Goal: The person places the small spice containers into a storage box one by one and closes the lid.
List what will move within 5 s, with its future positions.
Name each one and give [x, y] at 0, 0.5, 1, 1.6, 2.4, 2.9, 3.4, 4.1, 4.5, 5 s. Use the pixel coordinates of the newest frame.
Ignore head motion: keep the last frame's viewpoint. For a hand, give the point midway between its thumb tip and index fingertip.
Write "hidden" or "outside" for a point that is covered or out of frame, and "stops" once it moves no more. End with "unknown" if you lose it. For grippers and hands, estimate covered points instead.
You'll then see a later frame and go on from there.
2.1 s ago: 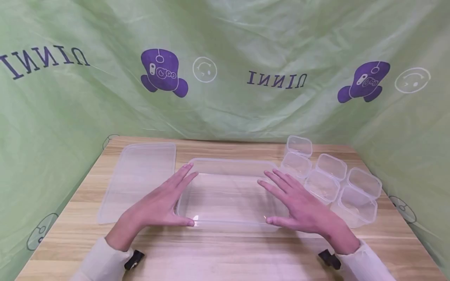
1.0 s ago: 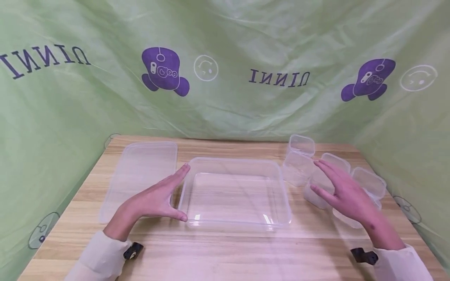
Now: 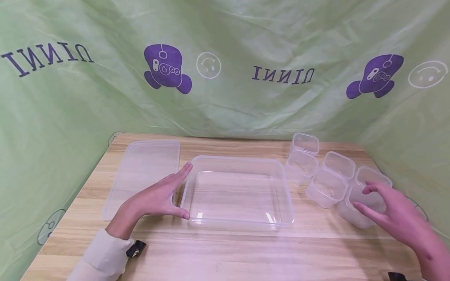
small clear plastic container: [361, 208] [361, 208] [361, 208] [361, 208] [361, 205] [358, 206] [357, 210] [355, 216] [352, 219] [351, 217]
left hand: [189, 191] [189, 190] [190, 190] [190, 189] [189, 175] stops
right hand: [361, 199] [373, 207] [371, 207] [372, 214] [374, 216] [376, 211] [375, 215] [371, 222] [369, 224] [368, 220]

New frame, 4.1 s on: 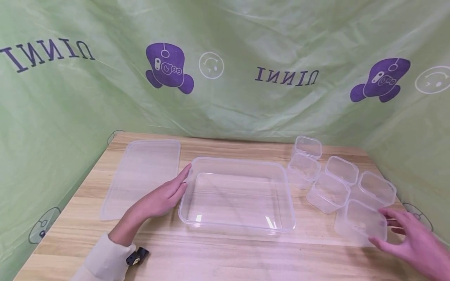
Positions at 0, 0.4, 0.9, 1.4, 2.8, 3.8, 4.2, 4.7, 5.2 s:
small clear plastic container: [361, 222] [359, 225] [358, 223] [352, 214] [285, 174] [253, 169] [244, 174] [235, 179] [229, 181]
right hand: [376, 229] [373, 231] [373, 226] [368, 213] [297, 172] [261, 166] [250, 169] [240, 177] [234, 178]

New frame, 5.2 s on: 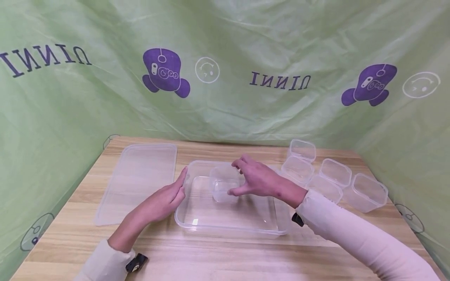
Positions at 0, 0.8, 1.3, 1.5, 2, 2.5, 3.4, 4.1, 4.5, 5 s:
small clear plastic container: [226, 183] [223, 184] [222, 183] [220, 182] [213, 181] [206, 181] stops
right hand: [231, 181] [228, 180] [229, 183] [228, 185] [222, 185] [215, 184] [211, 186] [217, 174] [235, 168] [263, 167]

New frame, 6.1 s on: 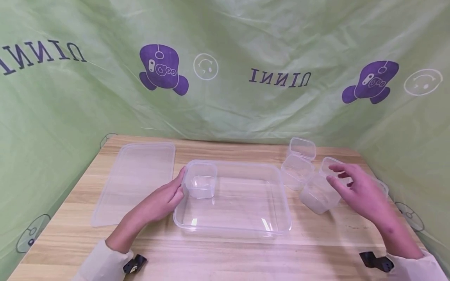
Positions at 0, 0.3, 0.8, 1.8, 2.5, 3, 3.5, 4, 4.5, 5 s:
right hand: [331, 173] [348, 174] [369, 175] [375, 184] [382, 188] [381, 190] [382, 190] [381, 191] [383, 190] [389, 189]

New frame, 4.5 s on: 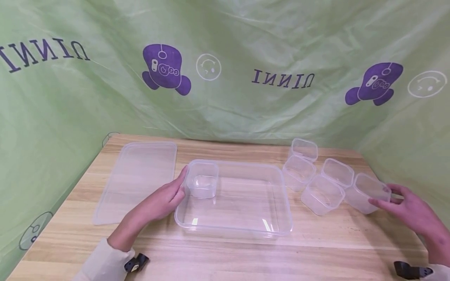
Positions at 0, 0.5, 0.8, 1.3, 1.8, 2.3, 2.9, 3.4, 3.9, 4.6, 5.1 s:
small clear plastic container: [368, 194] [372, 191] [375, 188] [376, 182] [382, 179] [375, 176] [365, 172] [351, 172] [339, 171] [326, 172] [316, 172]
right hand: [385, 193] [390, 192] [394, 188] [394, 182] [400, 179] [391, 176] [379, 174] [366, 172] [353, 170] [338, 171] [327, 172]

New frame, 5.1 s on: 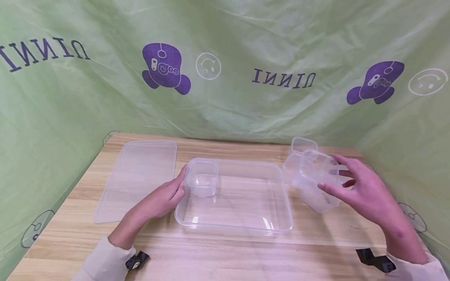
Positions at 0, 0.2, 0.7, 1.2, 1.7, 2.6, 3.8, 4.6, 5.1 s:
small clear plastic container: [316, 173] [310, 173] [299, 176] [283, 183] [271, 187] [254, 197] [239, 208] [229, 209] [222, 208]
right hand: [328, 172] [324, 173] [309, 176] [292, 181] [281, 186] [260, 196] [245, 209] [240, 208] [235, 206]

